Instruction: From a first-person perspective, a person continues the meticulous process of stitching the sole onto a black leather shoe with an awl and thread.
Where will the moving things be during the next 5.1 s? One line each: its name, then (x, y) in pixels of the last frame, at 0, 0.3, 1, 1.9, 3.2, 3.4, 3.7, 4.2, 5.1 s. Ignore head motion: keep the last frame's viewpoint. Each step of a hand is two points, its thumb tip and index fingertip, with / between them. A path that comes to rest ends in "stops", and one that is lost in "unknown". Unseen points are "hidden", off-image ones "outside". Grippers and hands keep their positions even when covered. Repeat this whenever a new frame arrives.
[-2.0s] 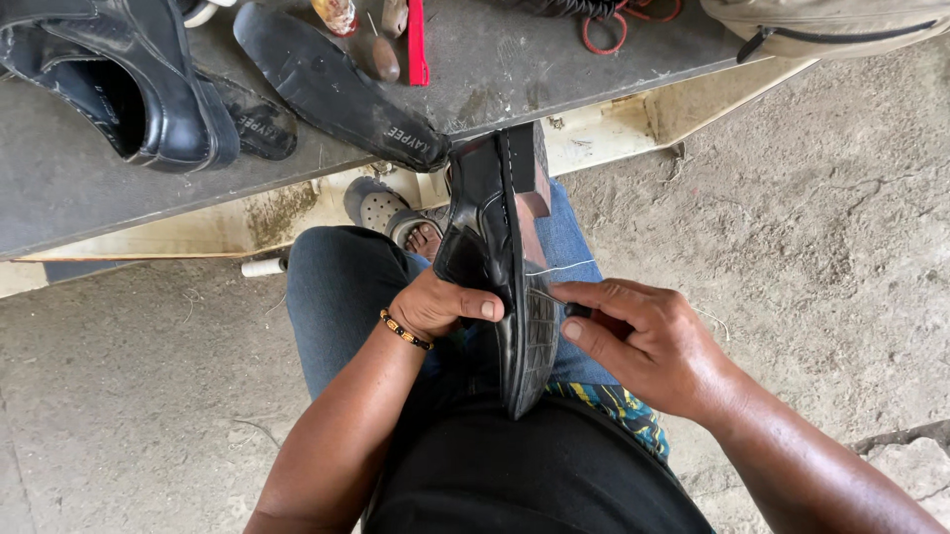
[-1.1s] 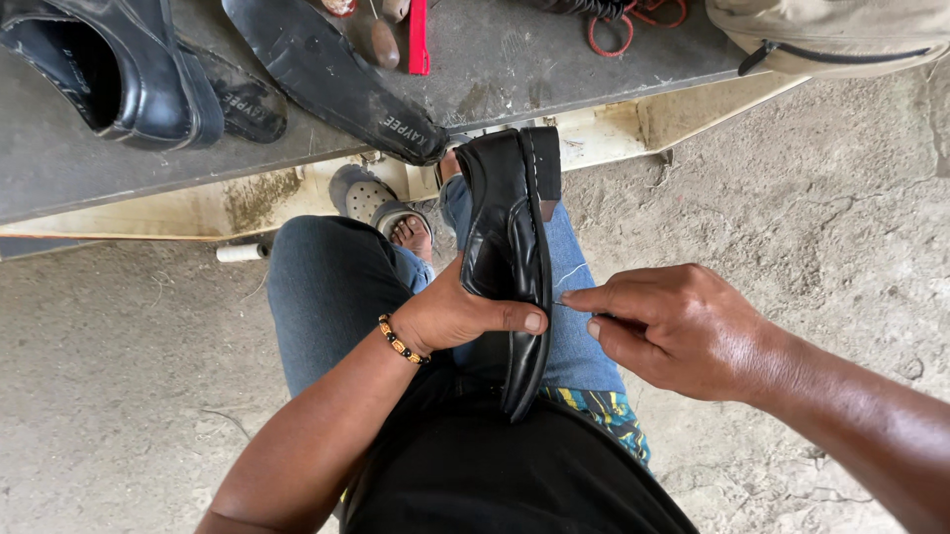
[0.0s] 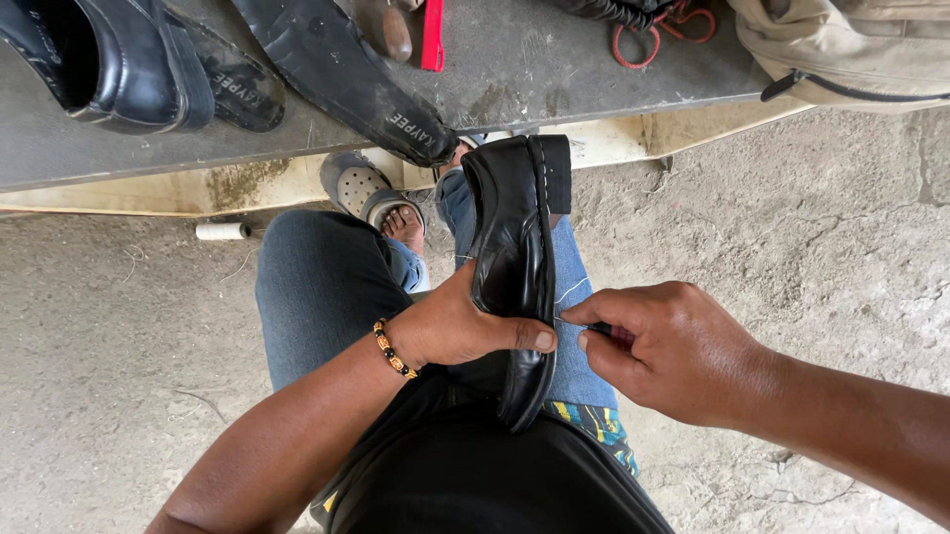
black leather shoe: (517, 267) (514, 269) (525, 273) (530, 276) (521, 271) (517, 267) (508, 265) (494, 261) (487, 265)
stitching awl: (597, 328) (593, 328) (600, 309) (596, 314) (624, 329) (621, 329) (618, 328) (615, 332) (609, 327)
white thread: (573, 289) (573, 289) hidden hidden (579, 281) (576, 279) (572, 278) (562, 276) (554, 278)
left hand: (554, 347)/(557, 233) (554, 347)/(555, 232) (522, 314)/(524, 275) (458, 226)/(469, 227) (492, 288)/(499, 251) (496, 285)/(500, 249) (503, 290)/(507, 257) (478, 321)/(484, 293) (484, 332)/(489, 312)
right hand: (589, 345)/(569, 327) (586, 342)/(568, 324) (597, 329)/(588, 314) (593, 328)/(586, 318) (587, 345)/(623, 347) (619, 337)/(601, 367) (617, 356)/(605, 327) (613, 356)/(615, 331) (608, 347)/(605, 329)

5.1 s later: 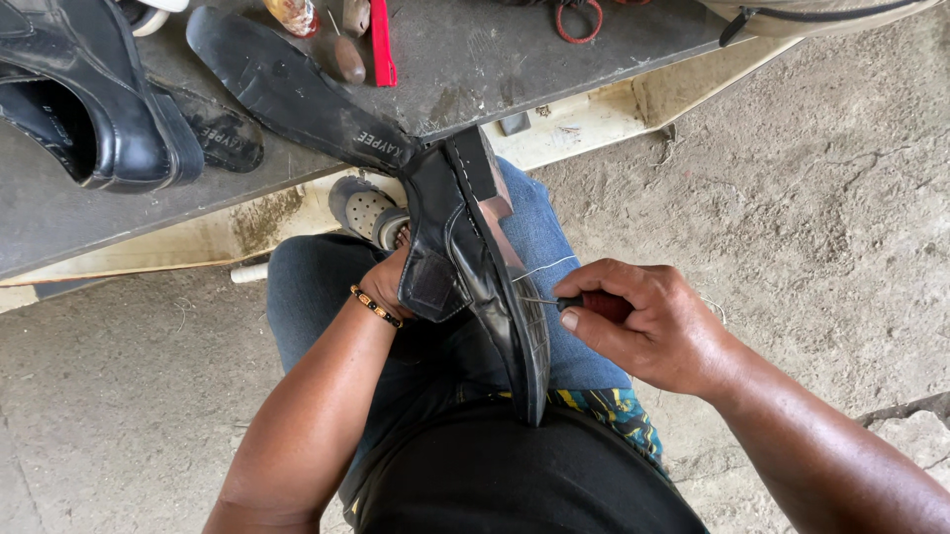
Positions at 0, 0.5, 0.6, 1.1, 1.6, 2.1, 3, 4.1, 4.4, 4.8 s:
black leather shoe: (475, 264) (488, 261) (484, 261) (492, 271) (504, 275) (499, 283) (497, 277) (482, 275) stops
stitching awl: (572, 303) (586, 296) (580, 297) (567, 293) (587, 284) (577, 291) hidden (674, 301) (579, 302) (582, 291)
white thread: (545, 267) (558, 266) (555, 267) hidden hidden hidden hidden (599, 288) (554, 270) (546, 282)
left hand: (480, 329)/(485, 309) (489, 273)/(494, 254) (490, 270)/(495, 251) (477, 258)/(484, 242) (379, 288)/(378, 277) (428, 229)/(443, 221) (477, 301)/(494, 297) (483, 294)/(488, 278) (431, 255)/(435, 236) (380, 242)/(375, 226)
right hand: (572, 323)/(569, 305) (581, 312)/(582, 299) (579, 313)/(578, 305) (566, 312)/(563, 292) (588, 302)/(580, 291) (573, 300)/(569, 297) (559, 317)/(565, 319) (657, 312)/(642, 325) (537, 357)/(560, 321) (575, 311)/(565, 290)

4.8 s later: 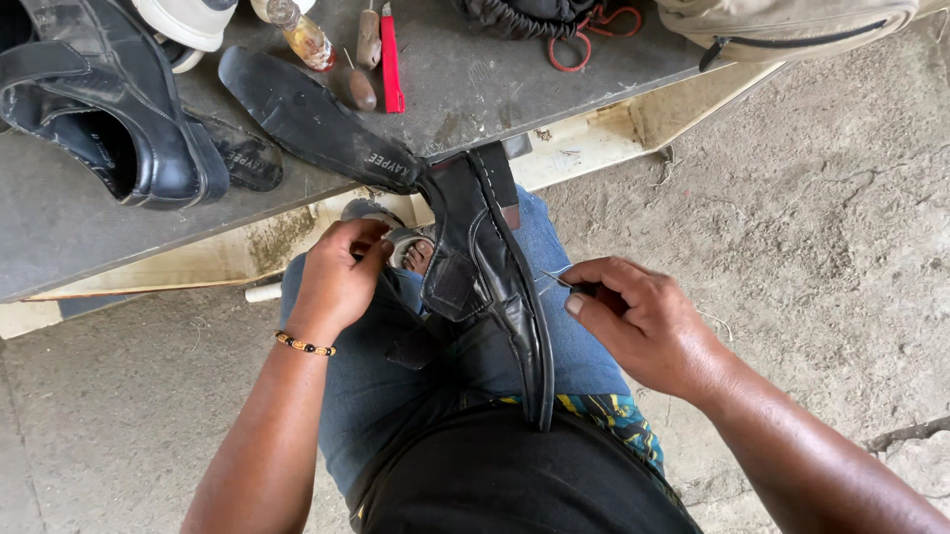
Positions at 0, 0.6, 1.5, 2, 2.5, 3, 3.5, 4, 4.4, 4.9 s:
stitching awl: (582, 289) (587, 295) (895, 366) (584, 303) (577, 305) (553, 316) (627, 303) (616, 337) (580, 338) (553, 333)
white thread: (549, 285) (553, 292) (635, 306) (536, 286) (416, 276) (533, 304) (538, 277) stops
left hand: (392, 252)/(388, 237) (403, 236)/(424, 237) (461, 267)/(472, 277) (402, 272)/(413, 300) (406, 283)/(421, 271) (414, 281)/(392, 297) (407, 235)/(424, 242) (504, 358)/(535, 283) (493, 337)/(508, 272) (484, 341)/(503, 289)
right hand: (575, 308)/(566, 290) (577, 312)/(566, 292) (838, 360)/(764, 355) (564, 312)/(545, 288) (524, 336)/(551, 289) (508, 332)/(544, 327) (580, 305)/(587, 289) (570, 349)/(573, 323) (585, 365)/(560, 318) (555, 353)/(535, 325)

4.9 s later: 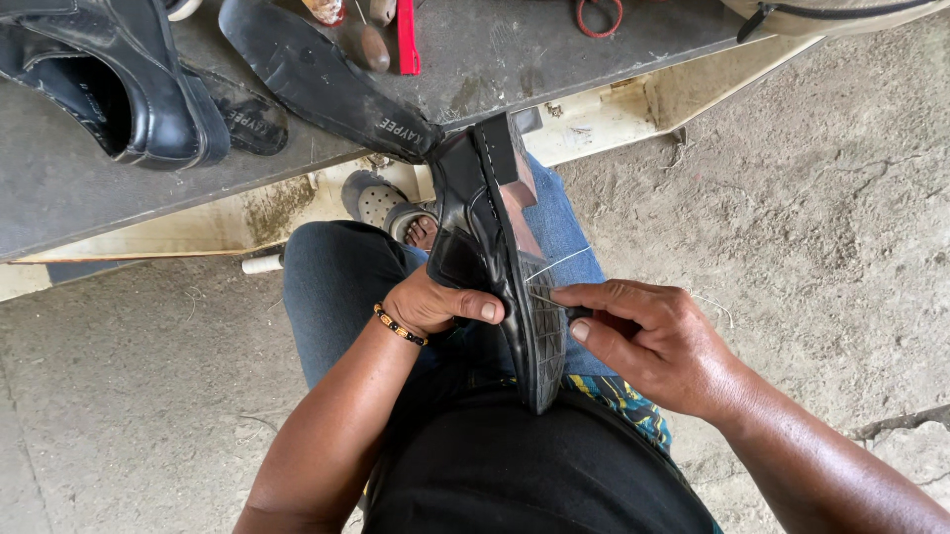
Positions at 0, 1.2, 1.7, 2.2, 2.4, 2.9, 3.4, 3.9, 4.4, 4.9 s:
black leather shoe: (493, 252) (513, 245) (511, 242) (510, 246) (519, 253) (518, 253) (521, 257) (529, 254) (533, 257) (500, 259)
stitching awl: (577, 313) (610, 298) (603, 297) (593, 281) (596, 277) (596, 280) (601, 277) (624, 280) (647, 284) (672, 283)
white thread: (557, 263) (557, 263) (557, 263) hidden hidden hidden hidden hidden hidden (597, 287)
left hand: (503, 319)/(523, 265) (562, 327)/(553, 300) (560, 322)/(548, 294) (532, 324)/(547, 281) (490, 273)/(512, 249) (467, 279)/(483, 270) (463, 224)/(475, 221) (539, 283)/(550, 268) (537, 284)/(547, 248) (498, 265)/(510, 250)
right hand: (580, 333)/(558, 304) (599, 314)/(582, 308) (589, 312)/(580, 312) (586, 306)/(581, 291) (588, 303)/(577, 284) (591, 297)/(578, 287) (602, 302)/(592, 292) (598, 308)/(604, 312) (602, 312)/(650, 307) (649, 315)/(636, 308)

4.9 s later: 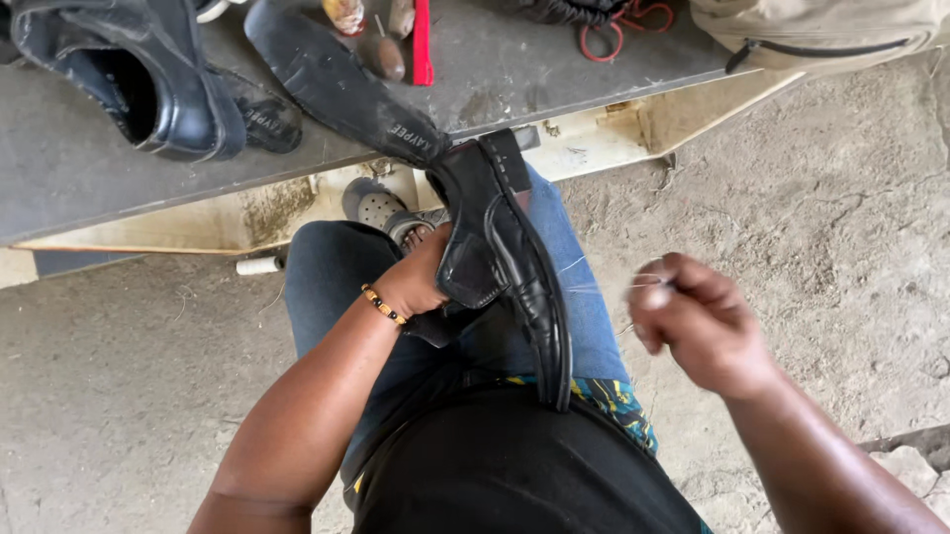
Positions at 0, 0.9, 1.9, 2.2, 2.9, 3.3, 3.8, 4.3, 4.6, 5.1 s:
black leather shoe: (502, 260) (492, 252) (491, 252) (491, 252) (495, 247) (494, 248) (507, 251) (524, 255) (503, 252) (487, 258)
stitching awl: (663, 286) (587, 279) hidden hidden (595, 294) (583, 301) (607, 305) (613, 306) (691, 263) (576, 323)
white thread: (594, 288) (556, 279) (673, 256) (571, 261) (412, 264) (568, 288) (574, 283) (570, 278) stops
left hand: (500, 265)/(511, 253) (441, 254)/(447, 241) (426, 248)/(430, 241) (434, 251)/(437, 247) (342, 248)/(343, 281) (433, 269)/(408, 277) (394, 237)/(403, 224) (531, 340)/(557, 277) (529, 323)/(544, 264) (507, 331)/(531, 296)
right hand: (641, 315)/(629, 309) (580, 295)/(572, 272) outside (637, 300)/(617, 292) (534, 318)/(570, 298) (535, 313)/(575, 315) (566, 320)/(578, 302) (580, 316)/(582, 299) (670, 275)/(660, 259) (579, 334)/(553, 307)

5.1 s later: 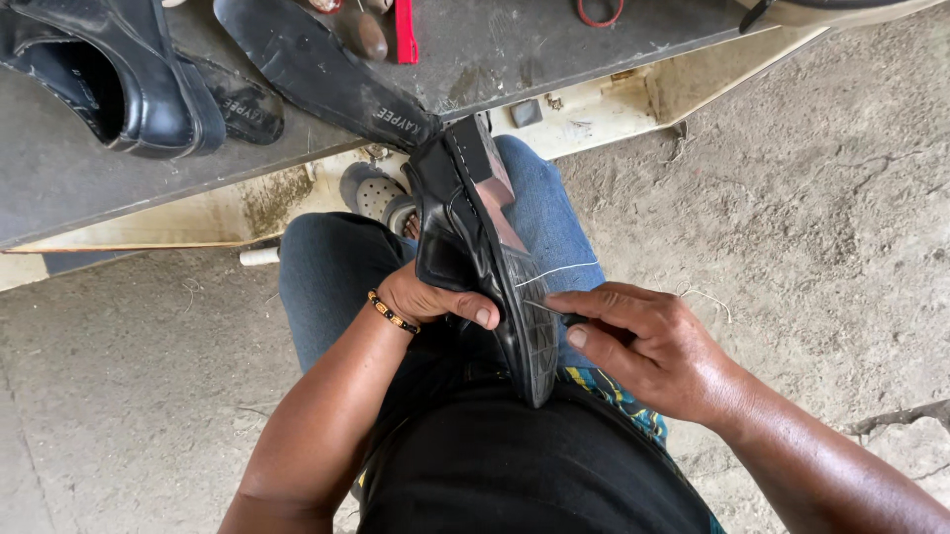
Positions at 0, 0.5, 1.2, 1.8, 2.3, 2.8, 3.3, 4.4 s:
black leather shoe: (481, 249) (482, 251) (505, 250) (508, 242) (506, 246) (507, 246) (514, 256) (510, 248)
stitching awl: (573, 319) (572, 317) (609, 318) (591, 310) (590, 312) (594, 287) stops
white thread: (555, 271) (555, 271) (555, 271) (555, 271) (555, 271) (494, 273) (441, 275) (419, 244)
left hand: (505, 324)/(529, 287) (505, 329)/(519, 286) (555, 347)/(564, 290) (561, 340)/(572, 289) (559, 341)/(569, 288) (541, 340)/(562, 274) (437, 281)/(443, 270) (393, 240)/(400, 242)
right hand: (576, 330)/(548, 302) (574, 329)/(545, 304) (603, 328)/(579, 322) (588, 320)/(581, 322) (580, 325)/(583, 322) (593, 305)/(583, 299) (594, 298)/(581, 301) (587, 303)/(589, 315)

